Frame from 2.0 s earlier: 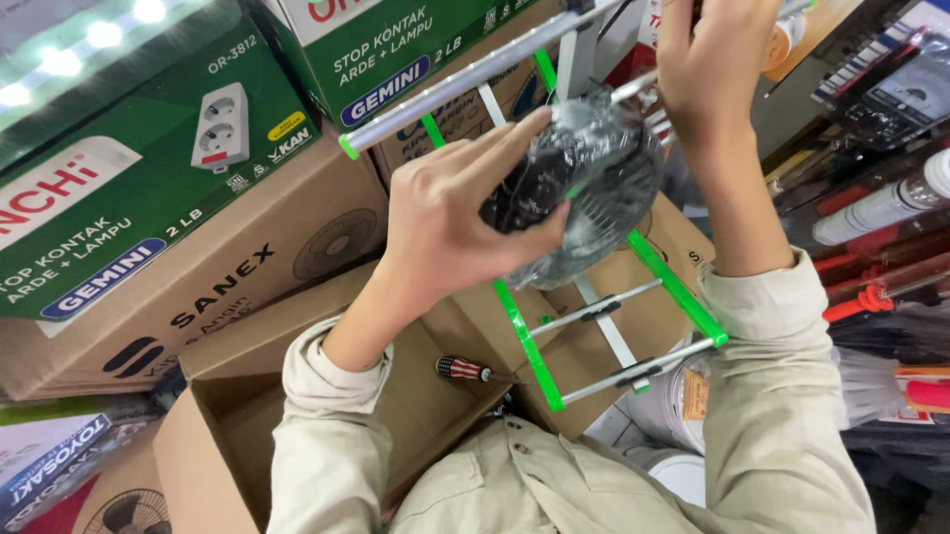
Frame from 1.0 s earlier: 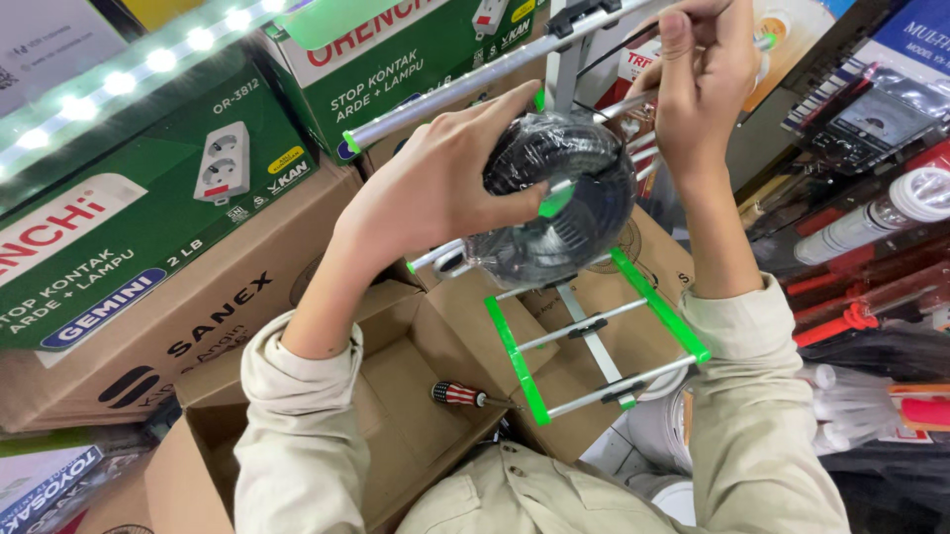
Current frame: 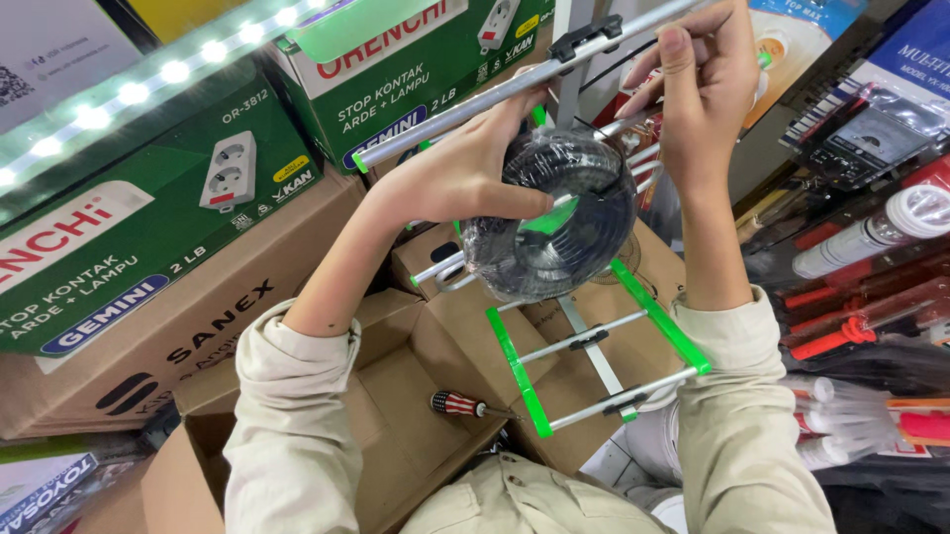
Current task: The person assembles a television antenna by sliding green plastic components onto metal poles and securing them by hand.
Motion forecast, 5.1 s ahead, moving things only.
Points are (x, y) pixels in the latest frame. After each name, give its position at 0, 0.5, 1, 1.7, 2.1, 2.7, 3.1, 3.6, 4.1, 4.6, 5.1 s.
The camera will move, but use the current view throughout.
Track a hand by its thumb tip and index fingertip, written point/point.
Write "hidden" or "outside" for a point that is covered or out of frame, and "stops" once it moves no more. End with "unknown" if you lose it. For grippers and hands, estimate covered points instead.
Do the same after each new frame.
left hand: (541, 210)/(542, 73) (547, 203)/(549, 72) (535, 192)/(547, 84) (544, 205)/(544, 68) (540, 206)/(538, 73) (533, 198)/(543, 77) (533, 207)/(548, 81) (541, 210)/(552, 85) (526, 197)/(527, 68) (529, 196)/(556, 96) (534, 204)/(553, 101)
right hand: (673, 27)/(677, 42) (691, 5)/(682, 23) (658, 35)/outside (628, 25)/(614, 22) (639, 32)/(626, 32) (625, 57)/(603, 61) (625, 47)/(609, 66) (627, 43)/(616, 46) (618, 47)/(604, 51) (621, 44)/(607, 52) (625, 33)/(611, 36)

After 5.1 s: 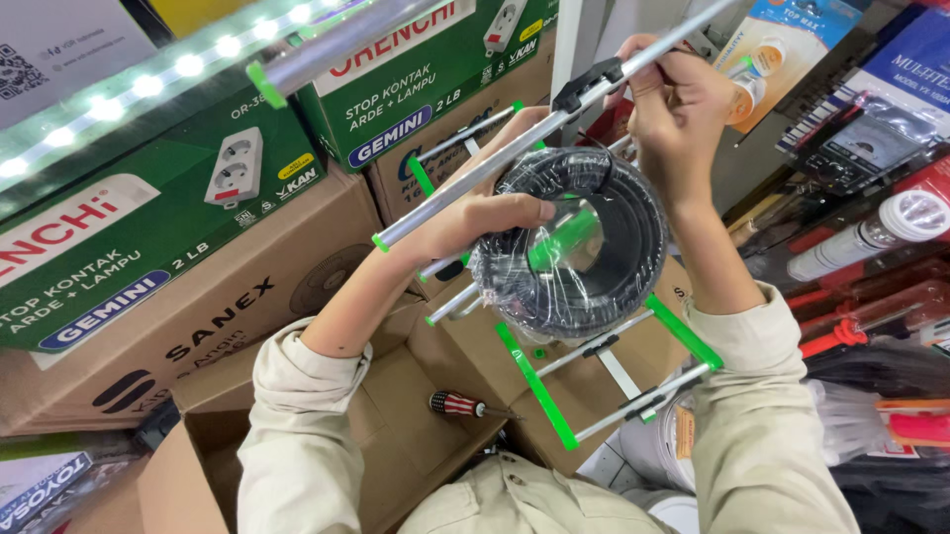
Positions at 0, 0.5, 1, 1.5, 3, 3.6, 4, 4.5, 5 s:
plastic-wrapped black cable coil: (570, 243) (566, 218) (568, 221) (577, 232) (558, 225) (567, 220) (561, 222) (569, 214) (570, 228)
left hand: (546, 218)/(564, 120) (550, 193)/(551, 137) (550, 180)/(543, 119) (553, 194)/(557, 119) (571, 169)/(550, 91) (574, 167)/(573, 107) (568, 170)/(559, 128) (575, 164)/(567, 102) (581, 178)/(578, 109)
right hand: (633, 57)/(620, 59) (633, 51)/(617, 59) (636, 51)/(620, 63) (641, 49)/(626, 58) (609, 63)/(611, 79) (600, 63)/(597, 76) (601, 73)/(598, 94) (600, 65)/(599, 80) (610, 80)/(608, 94)

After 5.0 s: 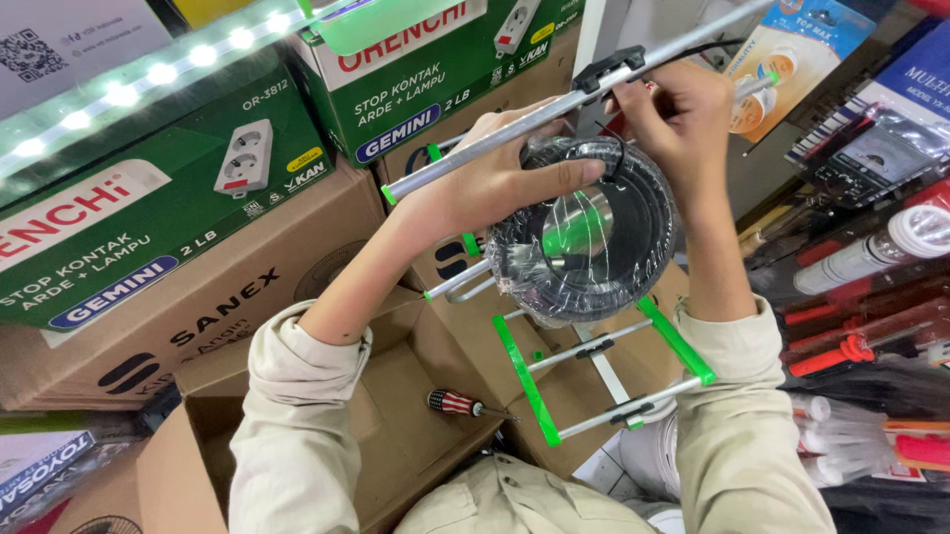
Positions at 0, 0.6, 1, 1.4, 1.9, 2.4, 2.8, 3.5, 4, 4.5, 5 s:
silver and green TV antenna: (573, 237) (567, 236) (570, 241) (570, 242) (576, 239) (576, 241) (575, 239) (576, 229) (572, 230) (565, 238) (554, 245)
plastic-wrapped black cable coil: (580, 228) (572, 228) (580, 238) (579, 242) (584, 236) (580, 239) (581, 234) (590, 213) (584, 215) (571, 228) (556, 236)
left hand: (594, 178)/(592, 109) (587, 179)/(575, 90) (592, 189)/(583, 105) (600, 194)/(585, 102) (595, 184)/(592, 134) (600, 188)/(594, 132) (603, 181)/(601, 124) (593, 137)/(597, 93) (580, 119)/(586, 118) (525, 179)/(520, 132) (480, 329)/(478, 293)
right hand: (624, 80)/(622, 95) (634, 78)/(631, 84) (639, 75)/(636, 83) (640, 85)/(642, 90) (656, 75)/(654, 89) (666, 96)/(675, 76) (628, 168)/(661, 116) (603, 166)/(623, 100) (610, 144)/(621, 107) (593, 164)/(597, 120) (575, 159)/(576, 125)

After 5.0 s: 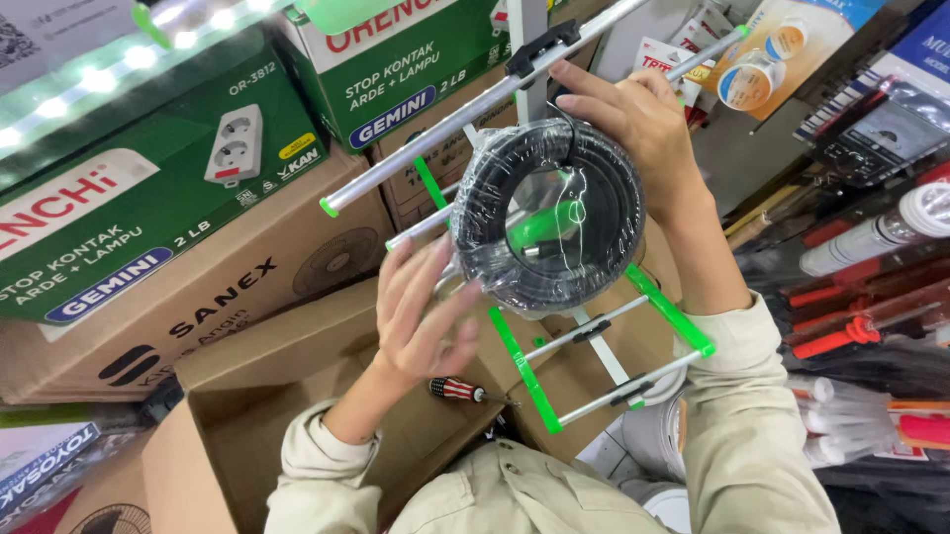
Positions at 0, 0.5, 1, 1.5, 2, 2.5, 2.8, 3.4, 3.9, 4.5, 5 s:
silver and green TV antenna: (546, 224) (544, 218) (540, 214) (513, 245) (485, 303) (486, 300) (477, 312) (485, 339) (442, 351) (429, 365) (392, 373)
plastic-wrapped black cable coil: (548, 215) (544, 203) (536, 197) (489, 254) (408, 340) (387, 356) (384, 376) (377, 424) (348, 425) (332, 436) (318, 455)
metal U-bolt clamp with wing nuts: hidden hidden hidden hidden hidden hidden hidden hidden (576, 288) (569, 291) (546, 273)
left hand: (472, 311)/(469, 274) (537, 302)/(523, 282) (536, 274)/(529, 243) (531, 264)/(506, 211) (486, 308)/(447, 274) (477, 321)/(466, 301) (469, 336)/(451, 316) (531, 428)/(506, 370) (526, 366)/(515, 306) (498, 352)/(520, 300) (437, 372)/(461, 319)
right hand: (567, 135)/(567, 98) (570, 129)/(576, 93) (569, 134)/(579, 92) (556, 161)/(518, 141) (429, 269)/(378, 262) (528, 253)/(547, 189) (519, 241)/(513, 235) (495, 263)/(495, 259) (424, 325)/(421, 315) (586, 289)/(581, 271) (554, 269)/(553, 253)

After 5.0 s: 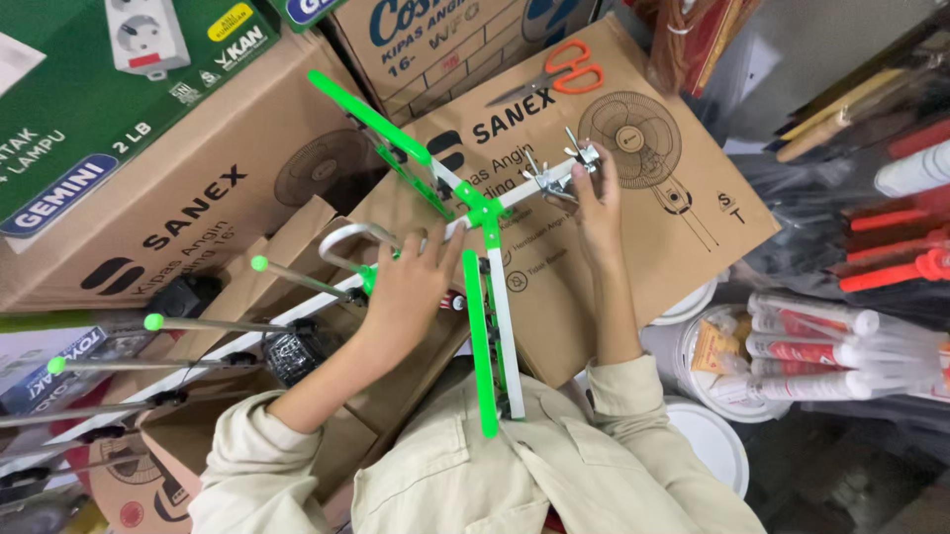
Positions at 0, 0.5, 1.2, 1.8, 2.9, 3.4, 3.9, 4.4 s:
metal U-bolt clamp with wing nuts: (564, 171) (554, 162) (558, 157) (551, 157) (533, 152) (536, 165) (531, 168) (512, 174)
left hand: (426, 279)/(455, 222) (478, 222)/(460, 181) (537, 156)/(545, 162) (499, 215)/(514, 144) (496, 213)/(490, 141) (493, 219)/(478, 214) (492, 217)/(480, 208) (489, 220)/(480, 218)
right hand: (579, 165)/(582, 143) (566, 164)/(579, 134) (561, 172)/(580, 158) (554, 178)/(577, 159) (571, 171)/(575, 146) (567, 167)/(553, 154) (569, 166)/(554, 152) (550, 175)/(538, 155)

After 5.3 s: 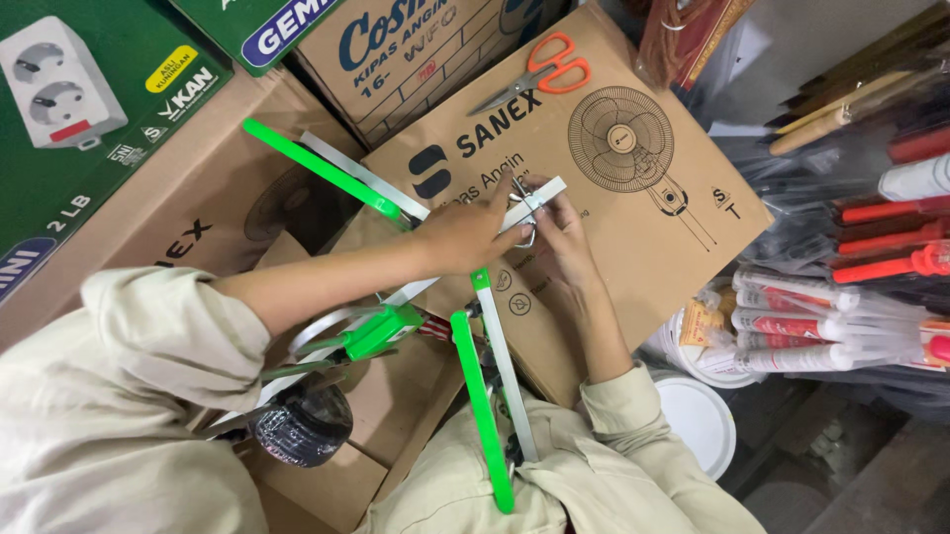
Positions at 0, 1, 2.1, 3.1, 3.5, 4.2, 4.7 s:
left hand: (527, 232)/(502, 166) (521, 238)/(507, 169) (522, 238)/(501, 177) (522, 242)/(501, 209) (521, 244)/(507, 216) (497, 210)/(495, 175) (513, 230)/(504, 195)
right hand: (535, 206)/(530, 178) (567, 185)/(557, 163) (555, 210)/(525, 186) (552, 208)/(544, 182) (552, 208)/(556, 179) (531, 211)/(509, 191) (548, 173)/(517, 194)

